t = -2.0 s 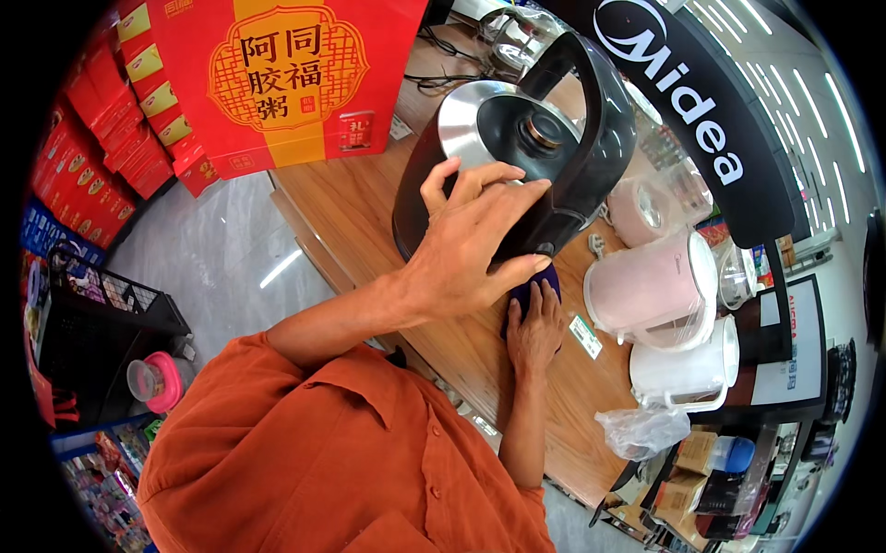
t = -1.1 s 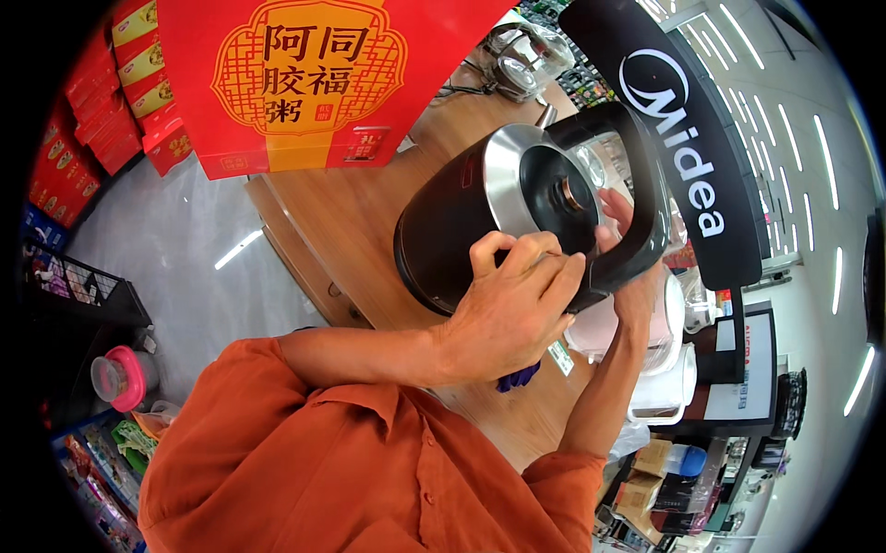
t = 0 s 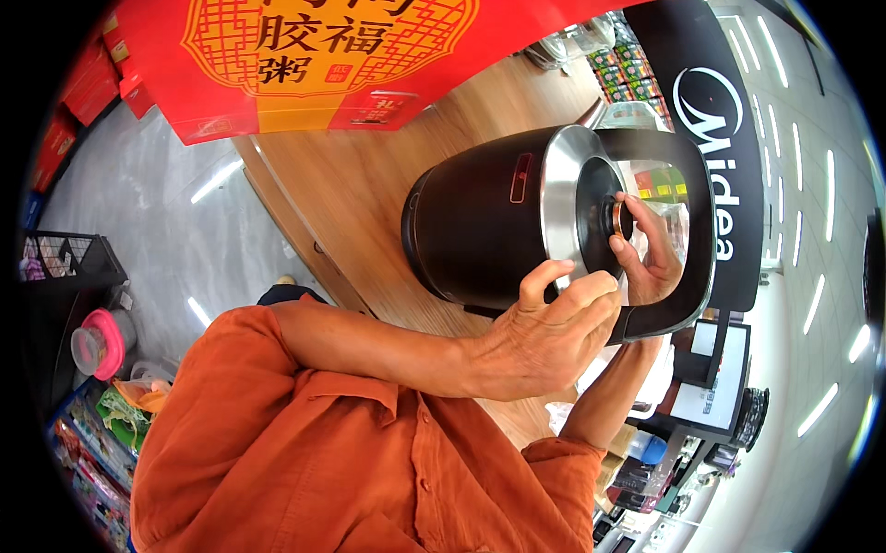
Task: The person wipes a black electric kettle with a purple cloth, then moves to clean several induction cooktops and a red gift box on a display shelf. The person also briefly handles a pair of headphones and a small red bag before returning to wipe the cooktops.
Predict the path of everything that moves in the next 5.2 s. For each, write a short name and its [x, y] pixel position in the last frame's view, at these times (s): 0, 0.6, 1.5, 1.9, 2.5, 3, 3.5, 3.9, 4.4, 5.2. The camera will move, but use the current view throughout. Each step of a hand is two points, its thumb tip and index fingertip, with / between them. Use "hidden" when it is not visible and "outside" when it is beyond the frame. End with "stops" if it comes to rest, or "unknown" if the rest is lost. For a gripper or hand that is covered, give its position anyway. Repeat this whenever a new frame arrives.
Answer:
black electric kettle: [533, 221] [534, 220] [534, 215] [533, 218] [548, 210] [548, 216] [603, 251] [582, 278] [558, 267] [580, 267]
purple cloth: hidden hidden hidden hidden hidden hidden [508, 299] [543, 309] [628, 283] [654, 242]
left hand: [590, 333]/[604, 306] [589, 333]/[603, 303] [588, 334]/[602, 306] [585, 339]/[605, 306] [586, 346]/[610, 300] [584, 342]/[607, 305] [564, 323]/[615, 271] [541, 306]/[575, 248] [530, 300]/[556, 216] [545, 315]/[569, 237]
right hand: [610, 239]/[627, 199] [605, 233]/[619, 194] [604, 235]/[617, 197] [604, 225]/[617, 197] [615, 236]/[630, 193] [620, 291]/[628, 275] [491, 341]/[515, 309] [553, 320]/[554, 302] [592, 278]/[612, 258] [630, 189]/[618, 169]

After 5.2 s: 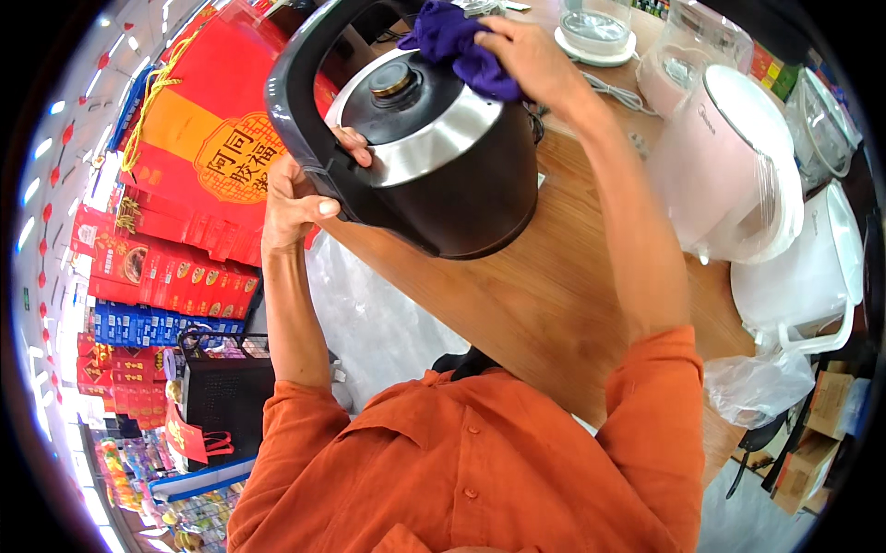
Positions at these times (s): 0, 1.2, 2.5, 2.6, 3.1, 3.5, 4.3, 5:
black electric kettle: [429, 145] [413, 150] [442, 154] [427, 159] [432, 141] [456, 131] [429, 123] [364, 129]
purple cloth: [461, 46] [533, 162] [437, 247] [426, 260] [525, 222] [504, 60] [605, 149] [330, 80]
left hand: [338, 210]/[351, 143] [251, 121]/[287, 140] [289, 107]/[329, 97] [283, 112]/[324, 101] [327, 125]/[346, 112] [364, 130]/[397, 114] [375, 159]/[382, 130] [349, 128]/[353, 87]
right hand: [484, 36]/[474, 36] [518, 177]/[527, 161] [404, 260]/[417, 235] [428, 254]/[434, 236] [514, 207]/[519, 173] [517, 134]/[501, 92] [642, 145]/[622, 101] [408, 24]/outside

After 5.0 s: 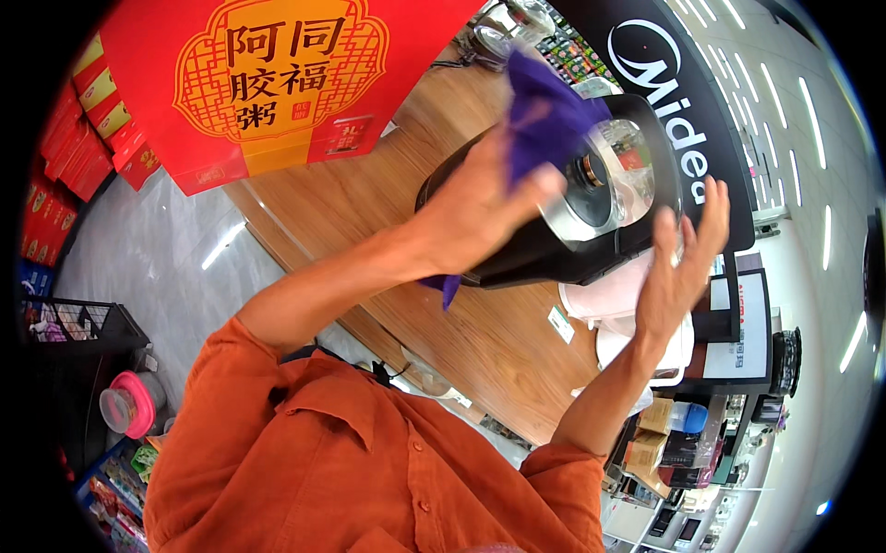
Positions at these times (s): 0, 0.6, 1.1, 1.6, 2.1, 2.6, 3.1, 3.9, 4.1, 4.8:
black electric kettle: [554, 207] [527, 191] [538, 207] [521, 195] [529, 204] [522, 205] [529, 203] [529, 206] [544, 200] [509, 181]
purple cloth: [543, 122] [565, 113] [540, 161] [453, 167] [503, 141] [446, 179] [466, 158] [477, 172] [471, 149] [414, 193]
left hand: [550, 199]/[548, 147] [553, 127]/[555, 115] [533, 175]/[556, 145] [462, 153]/[465, 163] [510, 164]/[507, 143] [456, 162]/[455, 162] [481, 180]/[475, 163] [494, 217]/[496, 183] [484, 173]/[481, 159] [431, 128]/[438, 122]
right hand: [664, 214]/[704, 184] [653, 199]/[681, 174] [660, 203]/[684, 179] [669, 217]/[686, 198] [675, 217]/[688, 198] [678, 215]/[690, 198] [676, 214]/[689, 198] [673, 208]/[682, 192] [688, 218]/[678, 186] [550, 246]/[561, 225]

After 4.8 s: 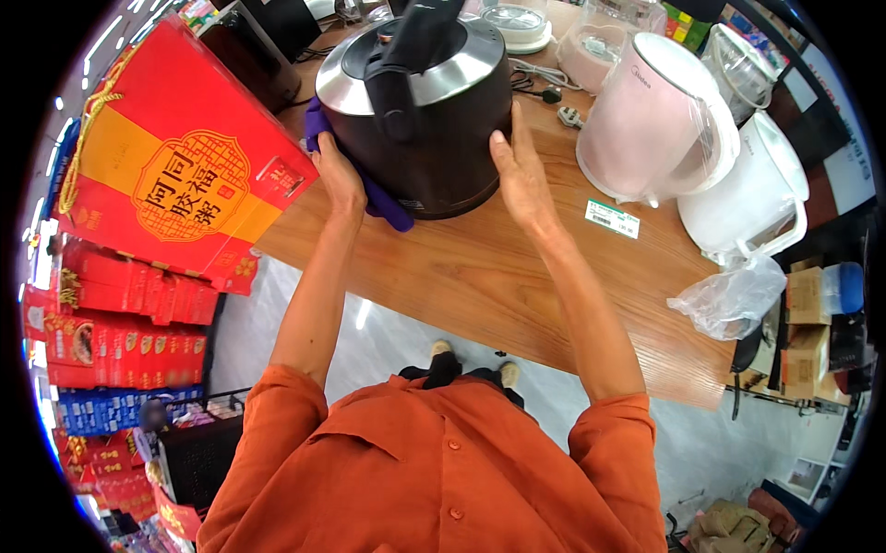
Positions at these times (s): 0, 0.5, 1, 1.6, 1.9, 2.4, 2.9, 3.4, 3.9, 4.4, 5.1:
black electric kettle: [418, 111] [413, 110] [416, 75] [373, 104] stops
purple cloth: [363, 180] [356, 194] [464, 113] [461, 96] [486, 133] [512, 146] [511, 148] [499, 184] [429, 254] [348, 256] [404, 96]
left hand: [325, 129]/[340, 117] [302, 168]/[314, 148] [428, 153]/[447, 88] [469, 46]/[465, 35] [500, 78]/[485, 69] [504, 161]/[498, 142] [508, 140]/[495, 116] [482, 197]/[478, 177] [395, 258]/[400, 243] [305, 248]/[306, 233] [405, 107]/[413, 63]
right hand: [492, 136]/[514, 107] [478, 198]/[492, 146] [478, 198]/[485, 150] [476, 197]/[486, 150] [487, 189]/[495, 149] [505, 194]/[500, 168] [513, 191]/[510, 168] [521, 192]/[513, 180] [514, 189]/[502, 167] [505, 194]/[495, 172] [502, 195]/[492, 173]

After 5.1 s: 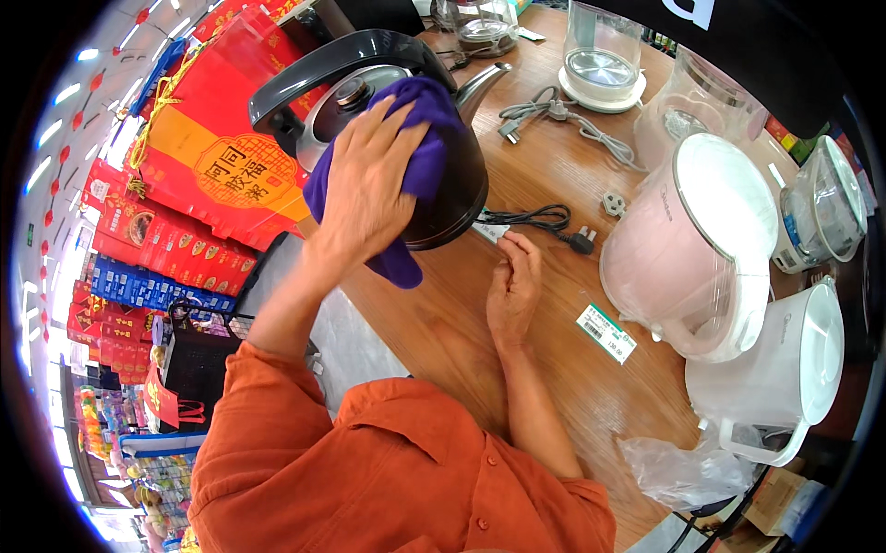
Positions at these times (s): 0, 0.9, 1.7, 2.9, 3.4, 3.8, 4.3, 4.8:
purple cloth: [408, 155] [364, 222] [398, 270] [339, 246] [376, 256] [461, 320] [377, 226] [416, 255]
left hand: [408, 166]/[424, 121] [355, 201]/[356, 181] [404, 301]/[419, 266] [361, 271]/[335, 237] [386, 264]/[359, 265] [464, 320]/[454, 310] [377, 222]/[378, 227] [413, 242]/[413, 240]
right hand: [509, 264]/[504, 240] [514, 258]/[503, 245] [548, 260]/[537, 246] [556, 258]/[544, 250] [549, 241]/[544, 237] [572, 227]/[564, 221] [581, 227]/[576, 224] [548, 216]/[548, 213]

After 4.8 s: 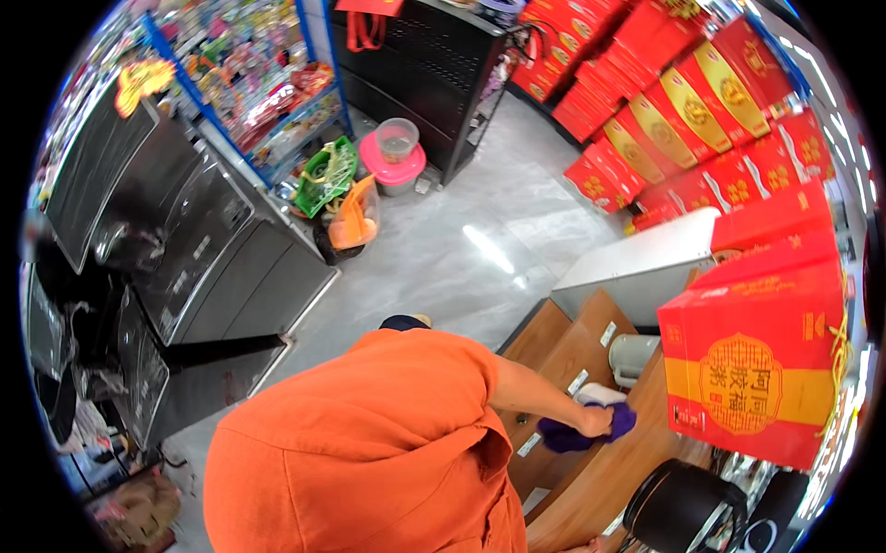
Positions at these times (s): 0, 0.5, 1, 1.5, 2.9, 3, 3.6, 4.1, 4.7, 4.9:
purple cloth: [592, 427] [506, 368] [301, 257] [195, 261] [219, 207] [218, 198] [206, 215] [224, 198] [219, 199] [210, 172]
left hand: [607, 434]/[604, 419] [519, 343]/[532, 360] [278, 237]/[300, 224] [215, 261]/[193, 257] [242, 185]/[222, 180] [235, 180]/[217, 174] [211, 224]/[198, 230] [219, 210]/[209, 193] [209, 251]/[186, 254] [210, 251]/[185, 254]
right hand: [602, 531]/[603, 526] [624, 523]/[630, 517] [524, 378]/[514, 363] [444, 288]/[427, 279] [374, 171]/[364, 173] [375, 172]/[366, 174] [360, 179]/[353, 183] [230, 195]/[224, 184] [232, 213]/[223, 199] [220, 183]/[211, 172]

